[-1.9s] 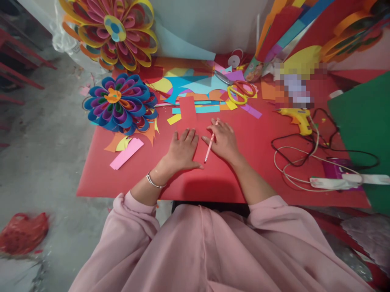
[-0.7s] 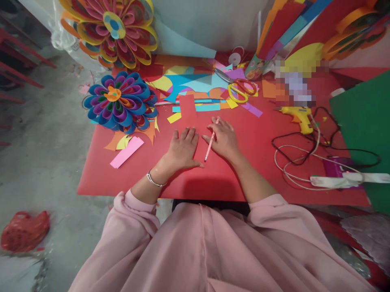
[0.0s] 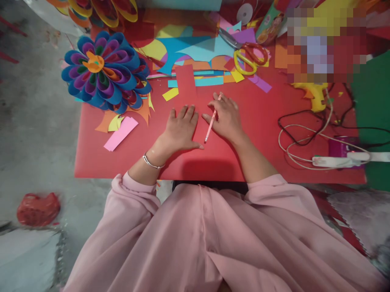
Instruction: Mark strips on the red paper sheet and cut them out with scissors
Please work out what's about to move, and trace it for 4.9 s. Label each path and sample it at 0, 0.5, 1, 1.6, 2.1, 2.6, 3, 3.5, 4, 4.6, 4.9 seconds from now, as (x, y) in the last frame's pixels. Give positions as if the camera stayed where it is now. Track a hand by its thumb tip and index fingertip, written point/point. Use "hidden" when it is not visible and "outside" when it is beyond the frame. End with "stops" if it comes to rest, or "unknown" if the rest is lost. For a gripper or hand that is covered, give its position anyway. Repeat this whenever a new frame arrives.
pink pen: (212, 120) (212, 122) (224, 96) (218, 99) (219, 99) (218, 100) (218, 100) (219, 100) (220, 101) (222, 106) (223, 110)
right hand: (203, 115)/(206, 107) (203, 115)/(206, 108) (207, 86)/(202, 95) (200, 92)/(201, 98) (200, 91)/(200, 97) (200, 92)/(200, 98) (200, 92)/(200, 98) (201, 93)/(201, 99) (201, 95)/(202, 102) (203, 103)/(203, 109) (203, 107)/(204, 114)

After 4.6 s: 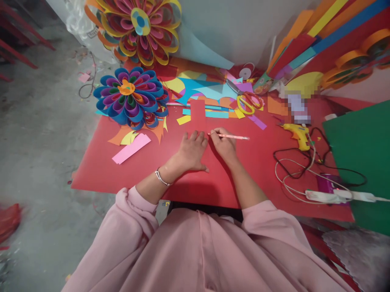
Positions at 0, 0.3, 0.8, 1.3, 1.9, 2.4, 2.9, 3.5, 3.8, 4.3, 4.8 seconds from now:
pink pen: (229, 135) (229, 139) (233, 153) (238, 173) (242, 186) (245, 191) (217, 151) (221, 149) stops
right hand: (212, 131)/(211, 136) (212, 134)/(212, 140) (214, 148)/(212, 153) (216, 165)/(215, 170) (218, 182)/(217, 188) (218, 187)/(218, 193) (210, 139)/(210, 136) (215, 140)/(215, 137) stops

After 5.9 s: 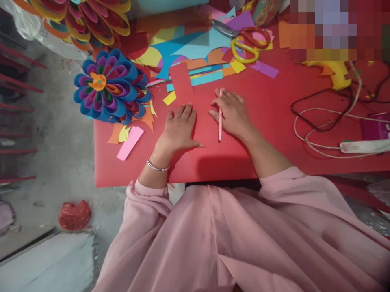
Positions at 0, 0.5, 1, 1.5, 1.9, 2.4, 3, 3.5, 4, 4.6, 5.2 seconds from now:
pink pen: (220, 117) (220, 117) (220, 121) (221, 120) (221, 119) (220, 116) (211, 120) stops
right hand: (210, 112)/(209, 105) (210, 111)/(209, 106) (211, 112)/(209, 107) (210, 111)/(210, 108) (211, 111)/(210, 108) (210, 110)/(209, 105) (195, 118)/(199, 109) (194, 123)/(199, 108) stops

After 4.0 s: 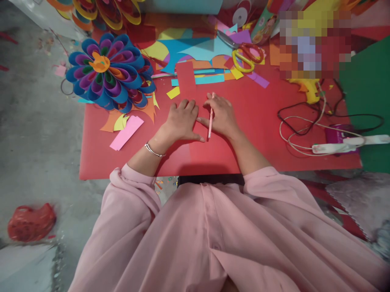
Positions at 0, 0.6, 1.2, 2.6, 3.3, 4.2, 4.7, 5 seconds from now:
pink pen: (211, 118) (211, 118) (211, 118) (212, 110) (208, 111) (209, 112) (211, 126) (212, 130)
right hand: (196, 119)/(201, 106) (196, 118)/(202, 108) (196, 118)/(200, 107) (201, 97)/(199, 96) (199, 99)/(196, 98) (200, 101)/(196, 101) (202, 112)/(198, 112) (203, 117)/(198, 117)

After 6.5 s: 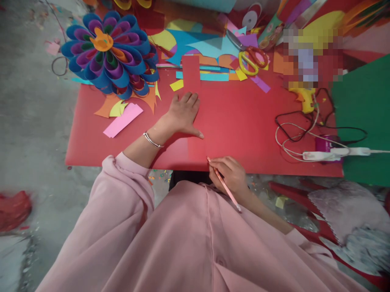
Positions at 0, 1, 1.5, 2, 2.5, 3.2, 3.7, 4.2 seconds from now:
pink pen: (224, 185) (215, 127) (217, 107) (217, 118) stops
left hand: (204, 136)/(202, 98) (202, 137)/(200, 102) (203, 138)/(200, 101) (196, 137)/(194, 100) (196, 137)/(194, 99) (198, 137)/(196, 100) stops
right hand: (213, 167)/(207, 166) (207, 115)/(203, 118) (206, 92)/(203, 90) (209, 111)/(209, 106) stops

